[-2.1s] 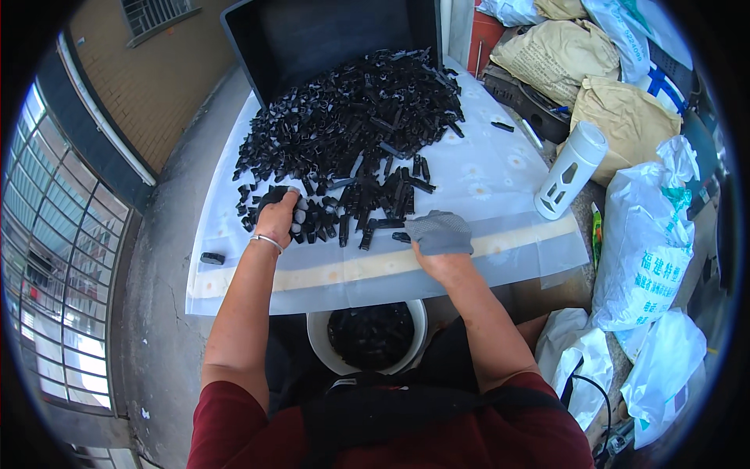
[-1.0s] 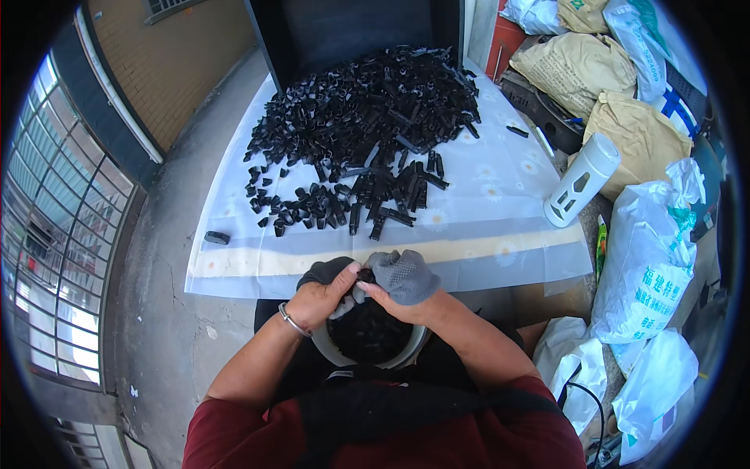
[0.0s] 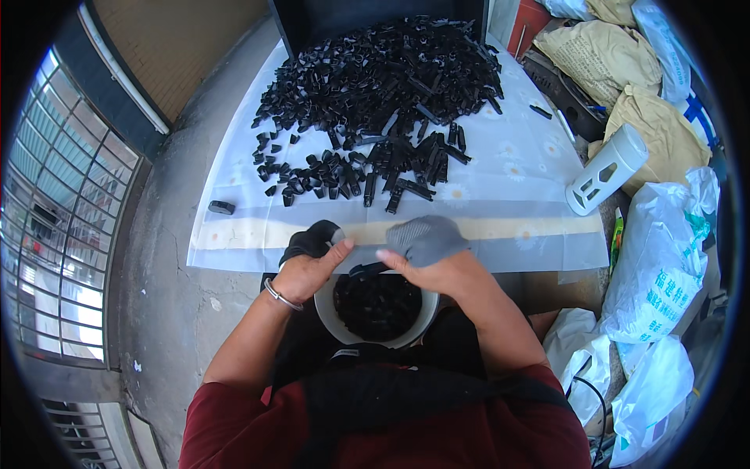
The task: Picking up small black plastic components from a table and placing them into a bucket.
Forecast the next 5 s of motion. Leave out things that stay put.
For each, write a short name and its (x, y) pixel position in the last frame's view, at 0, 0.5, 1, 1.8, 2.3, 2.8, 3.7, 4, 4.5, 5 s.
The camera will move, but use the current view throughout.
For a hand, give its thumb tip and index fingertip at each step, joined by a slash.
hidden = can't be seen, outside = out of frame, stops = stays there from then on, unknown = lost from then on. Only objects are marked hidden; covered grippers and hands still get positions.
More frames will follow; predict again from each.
long black plastic clip: (415, 189) (375, 230) (374, 249) (369, 262) hidden hidden hidden hidden hidden hidden
long black plastic clip: (394, 199) (394, 199) (394, 199) (394, 199) (391, 196) (388, 233) (373, 253) (358, 268) hidden hidden
left hand: (345, 247)/(341, 243) (359, 237)/(358, 218) (370, 244)/(376, 248) (369, 249)/(361, 267) (347, 197)/(341, 187) (366, 251)/(373, 226) (361, 236)/(361, 260) (351, 234)/(342, 243) (333, 197)/(340, 180) (334, 201)/(336, 184)
right hand: (386, 253)/(393, 237) (382, 246)/(389, 239) (382, 262)/(384, 243) (368, 281)/(370, 264) (397, 218)/(394, 208) (378, 249)/(384, 238) (378, 270)/(385, 262) (378, 265)/(372, 254) (384, 200)/(381, 192) (437, 174)/(441, 170)

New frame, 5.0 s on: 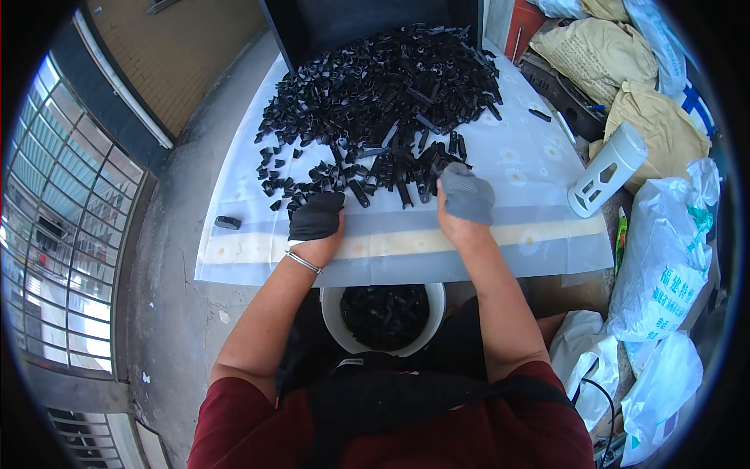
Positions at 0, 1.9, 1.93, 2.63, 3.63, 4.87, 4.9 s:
long black plastic clip: (443, 168) (369, 270) (362, 278) hidden hidden hidden hidden
long black plastic clip: hidden (422, 210) (422, 210) (393, 221) (374, 261) hidden hidden
long black plastic clip: hidden (416, 195) (416, 195) (416, 195) (416, 195) (370, 256) (371, 256)
small black plastic cap: hidden hidden hidden (348, 225) (369, 259) hidden hidden
small black plastic cap: hidden hidden hidden hidden (337, 217) (361, 255) (361, 255)
left hand: (339, 213)/(340, 196) (365, 252)/(362, 266) (354, 242)/(347, 251) (346, 227)/(336, 215) (362, 247)/(365, 267) (370, 251)/(374, 241) (370, 250)/(374, 240)
right hand: (439, 182)/(443, 179) (375, 287)/(382, 277) (379, 280)/(385, 270) (408, 237)/(405, 224) (379, 277)/(382, 267) (379, 272)/(381, 259) (378, 273)/(384, 260)

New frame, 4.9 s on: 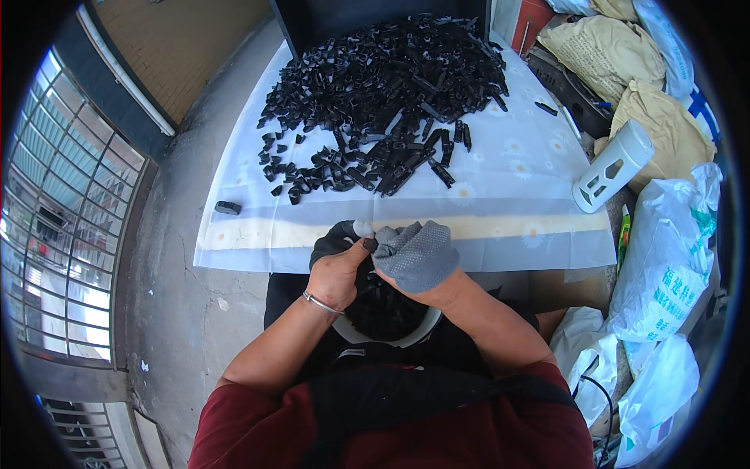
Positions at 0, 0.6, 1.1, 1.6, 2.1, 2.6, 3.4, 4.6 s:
long black plastic clip: (371, 244) (391, 246) (380, 249) (374, 257) hidden hidden hidden hidden
long black plastic clip: (442, 174) (442, 174) (442, 174) (442, 174) (430, 175) (420, 186) (393, 215) hidden
left hand: (370, 238)/(375, 228) (371, 244)/(375, 256) (352, 229)/(362, 253) (367, 241)/(364, 249) (345, 201)/(343, 188) (323, 175)/(326, 181) (362, 255)/(357, 229) (349, 240)/(338, 242)
right hand: (379, 262)/(384, 248) (389, 251)/(392, 244) (391, 262)/(399, 253) (379, 268)/(383, 257) (436, 196)/(431, 182) (452, 175)/(450, 163) (408, 229)/(404, 213) (391, 269)/(385, 257)

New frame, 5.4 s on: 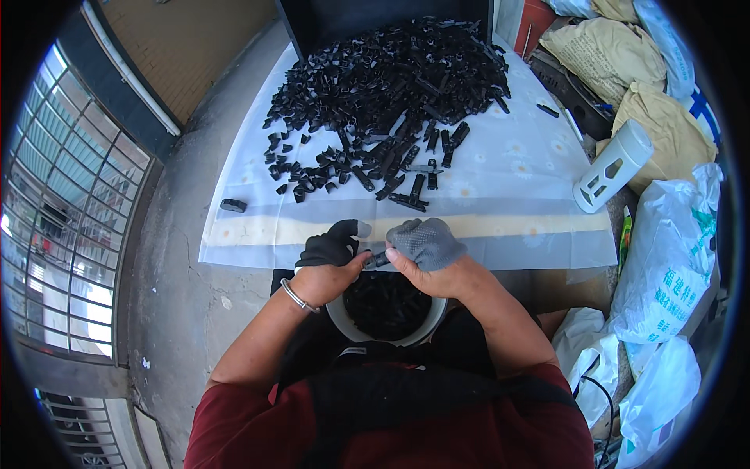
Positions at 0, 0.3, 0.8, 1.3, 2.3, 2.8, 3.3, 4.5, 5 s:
long black plastic clip: (377, 259) hidden hidden hidden (368, 323) (361, 313) (355, 273) hidden hidden
long black plastic clip: (408, 202) (408, 202) (408, 202) (408, 202) (408, 202) (408, 202) (408, 202) (405, 190) (384, 226)
small black plastic cap: (364, 254) (369, 248) hidden hidden (359, 325) (352, 305) (346, 268) hidden hidden
left hand: (364, 253)/(359, 229) (364, 243)/(357, 221) (297, 309)/(295, 297) (294, 316)/(295, 308) (352, 325)/(350, 291) (345, 305)/(362, 299) (347, 280)/(354, 265) (335, 195)/(337, 184) (332, 218)/(332, 208)
right hand: (391, 254)/(397, 247) (394, 251)/(395, 245) (417, 261)/(413, 251) (410, 270)/(409, 261) (367, 337)/(370, 320) (346, 331)/(354, 311) (350, 280)/(355, 269) (414, 211)/(413, 200) (394, 240)/(396, 230)

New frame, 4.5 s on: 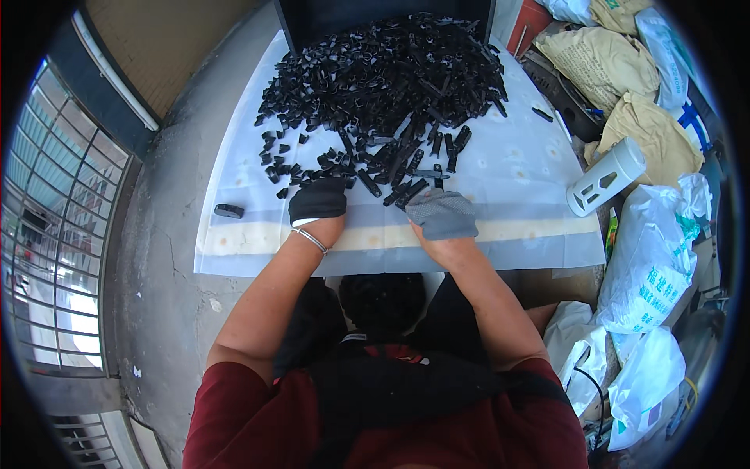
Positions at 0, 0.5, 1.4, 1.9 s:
long black plastic clip: (411, 195) (395, 233) (377, 265) (374, 270)
left hand: (335, 197)/(336, 185) (336, 222)/(335, 211) (368, 255)/(376, 258) (360, 250)/(358, 274)
right hand: (418, 215)/(416, 204) (402, 245)/(403, 235) (371, 281)/(377, 260) (384, 283)/(386, 265)

